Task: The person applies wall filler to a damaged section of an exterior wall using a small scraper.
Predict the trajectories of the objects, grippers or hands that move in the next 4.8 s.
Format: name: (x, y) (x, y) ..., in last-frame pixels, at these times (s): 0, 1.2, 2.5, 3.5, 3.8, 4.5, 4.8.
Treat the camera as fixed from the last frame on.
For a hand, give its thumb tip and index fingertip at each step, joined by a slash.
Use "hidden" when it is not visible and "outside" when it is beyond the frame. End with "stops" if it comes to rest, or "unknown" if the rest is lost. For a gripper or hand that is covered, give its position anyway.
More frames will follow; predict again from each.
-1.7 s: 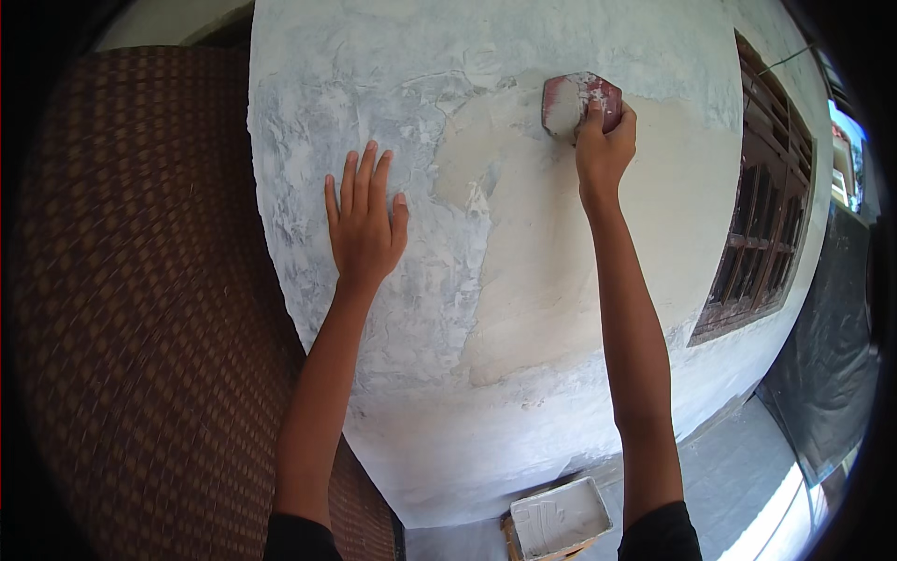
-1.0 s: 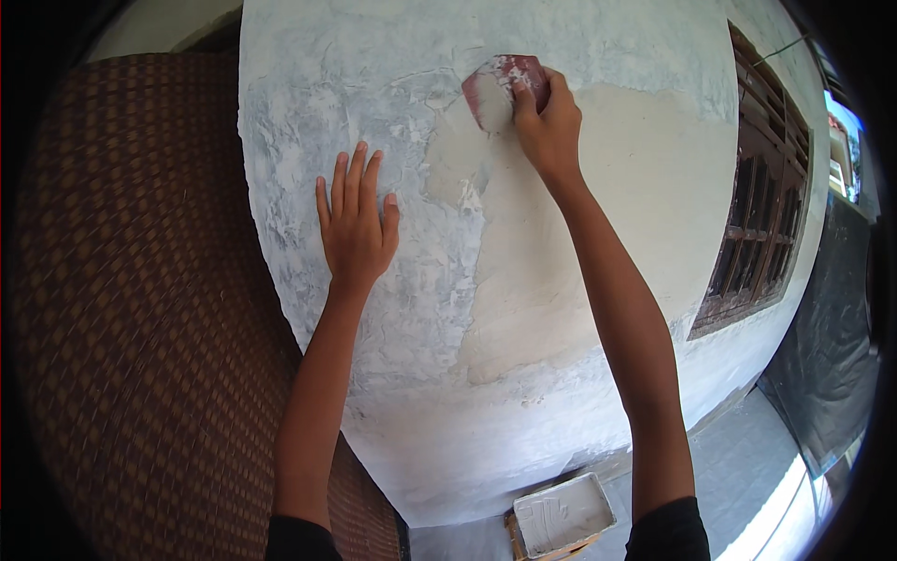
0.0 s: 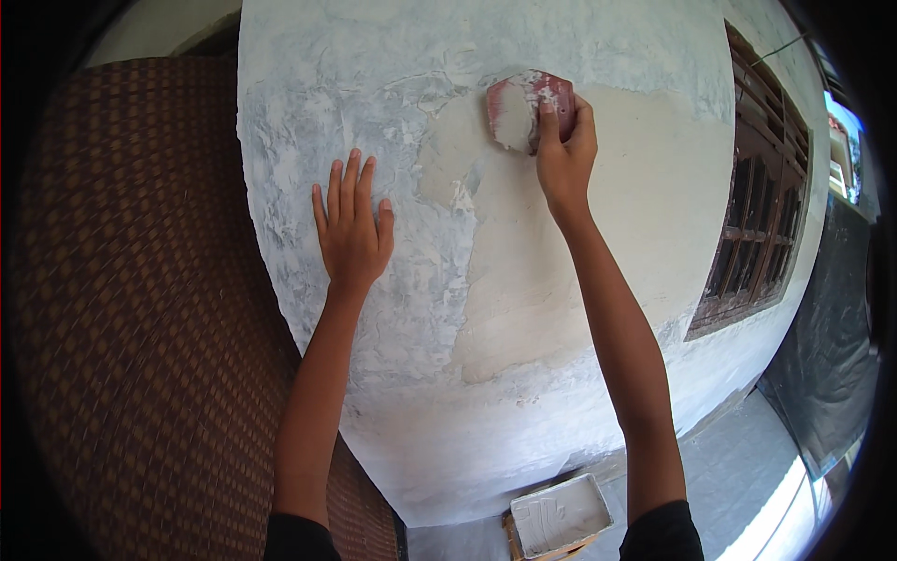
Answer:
red plastic filler scraper: (528, 111) (480, 142) (520, 107) (533, 108) (501, 125) (539, 142) (560, 135)
right hand: (544, 105)/(549, 100) (512, 130)/(519, 110) (541, 103)/(550, 90) (545, 106)/(557, 92) (526, 115)/(536, 98) (554, 137)/(559, 124) (570, 134)/(576, 123)

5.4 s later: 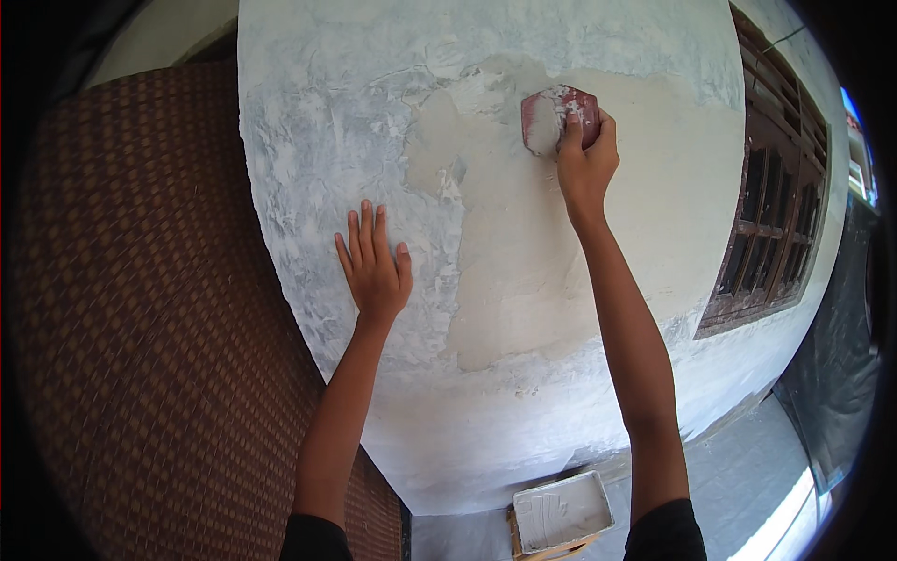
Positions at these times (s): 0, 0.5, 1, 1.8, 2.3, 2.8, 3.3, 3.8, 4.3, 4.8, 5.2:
red plastic filler scraper: (559, 121) (519, 109) (480, 119) (499, 116) (608, 140) (605, 282) (582, 455) (582, 516) (572, 516) (572, 534) (582, 535)
right hand: (559, 120)/(571, 109) (532, 109)/(542, 93) (505, 109)/(513, 89) (525, 109)/(533, 94) (627, 136)/(629, 133) (621, 272)/(613, 264) (589, 447)/(584, 443) (588, 513)/(586, 507) (582, 518)/(577, 514) (584, 535)/(575, 532) (589, 531)/(581, 530)

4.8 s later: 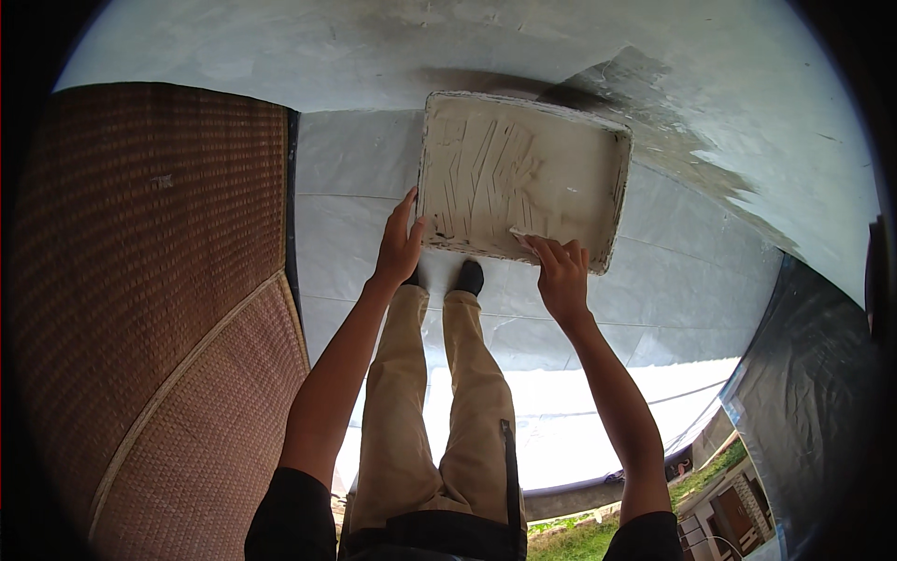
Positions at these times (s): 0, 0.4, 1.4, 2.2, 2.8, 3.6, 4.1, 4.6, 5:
red plastic filler scraper: (526, 240) (542, 251) (569, 228) (718, 229) hidden hidden hidden hidden hidden
left hand: (419, 219)/(412, 188) (416, 222)/(412, 194) (407, 235)/(403, 207) (355, 83)/(355, 19) unknown
right hand: (544, 254)/(532, 238) (556, 251)/(544, 240) (582, 230)/(562, 211) (754, 219)/(728, 170) unknown

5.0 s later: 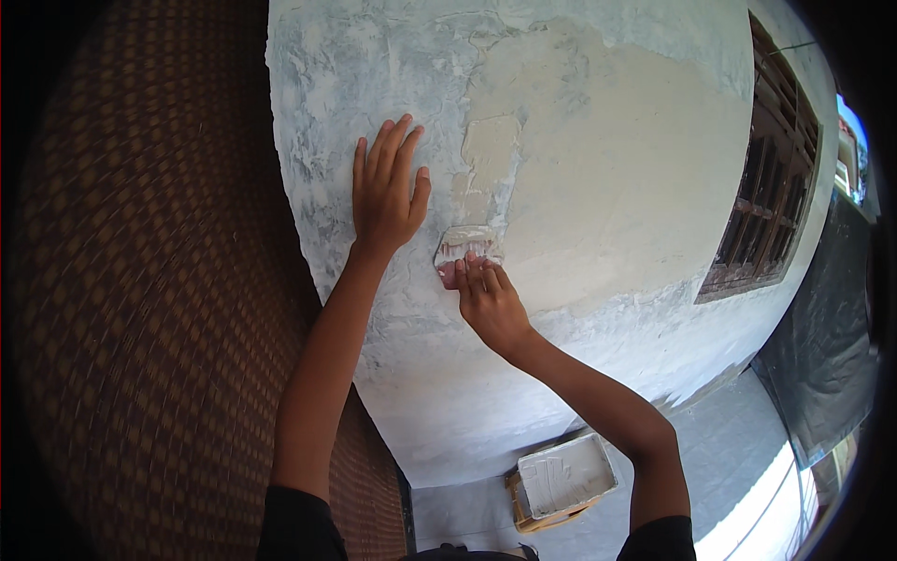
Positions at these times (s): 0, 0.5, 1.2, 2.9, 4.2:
red plastic filler scraper: (467, 257) (480, 214) (509, 157) (551, 126) (530, 112)
right hand: (474, 286)/(468, 262) (501, 221)/(497, 210) (516, 163)/(527, 151) (542, 132)/(550, 129) (552, 109)/(561, 110)

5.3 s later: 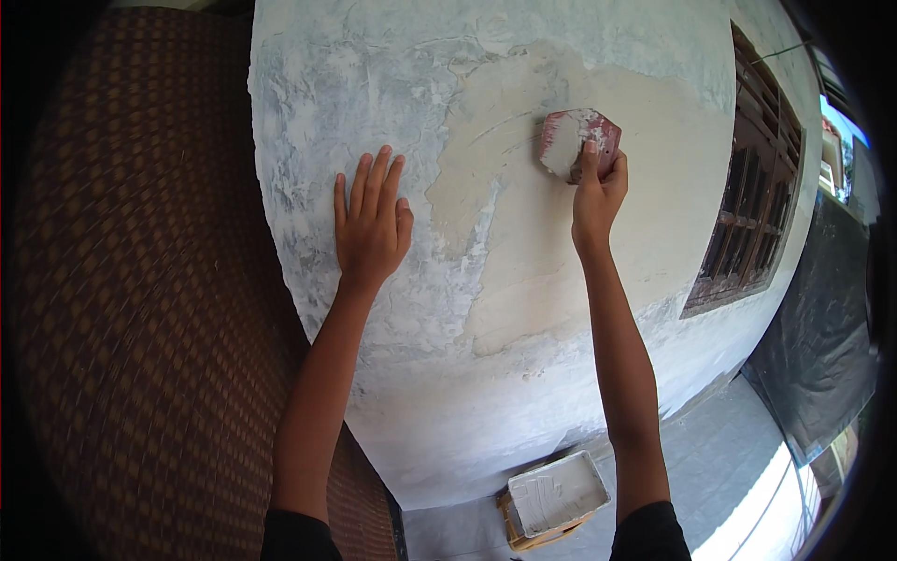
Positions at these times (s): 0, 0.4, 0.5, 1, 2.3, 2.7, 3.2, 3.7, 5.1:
red plastic filler scraper: (579, 144) (550, 152) (493, 182) (566, 130) (470, 223) (632, 146) (577, 139) (476, 224) (574, 158)
right hand: (587, 146)/(588, 150) (564, 151)/(565, 153) (507, 180)/(516, 168) (562, 130)/(567, 136) (492, 213)/(502, 199) (631, 146)/(630, 153) (572, 142)/(572, 148) (494, 220)/(503, 208) (577, 165)/(589, 165)

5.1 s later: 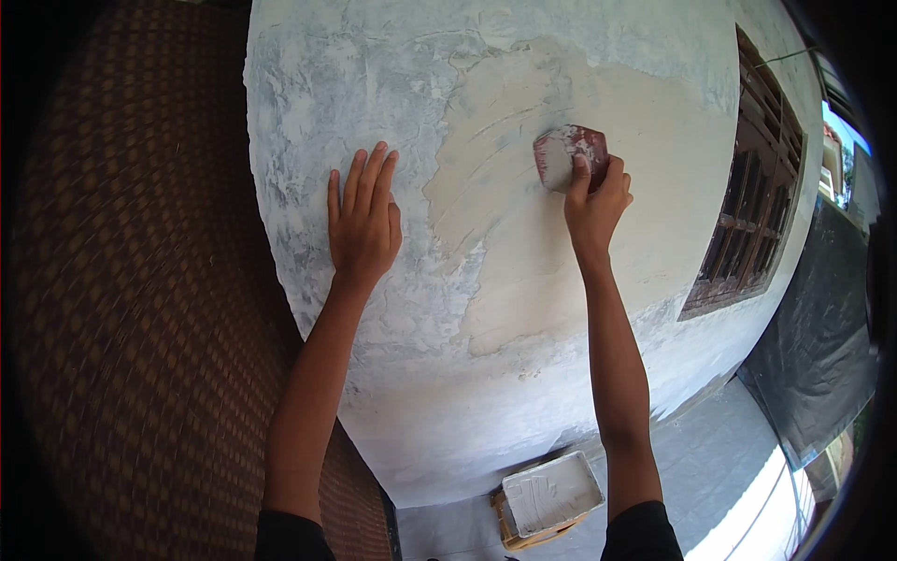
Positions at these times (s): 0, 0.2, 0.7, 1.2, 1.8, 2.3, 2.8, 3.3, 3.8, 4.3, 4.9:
red plastic filler scraper: (570, 157) (596, 154) (606, 170) (479, 184) (595, 158) (632, 172) (580, 172) (553, 180) (628, 154) (610, 151) (611, 163)
right hand: (573, 165)/(586, 165) (603, 154)/(600, 164) (607, 170)/(606, 175) (508, 179)/(521, 172) (601, 162)/(601, 167) (630, 172)/(624, 177) (589, 177)/(590, 177) (565, 180)/(576, 176) (638, 155)/(634, 161) (625, 149)/(619, 158) (615, 168)/(612, 173)

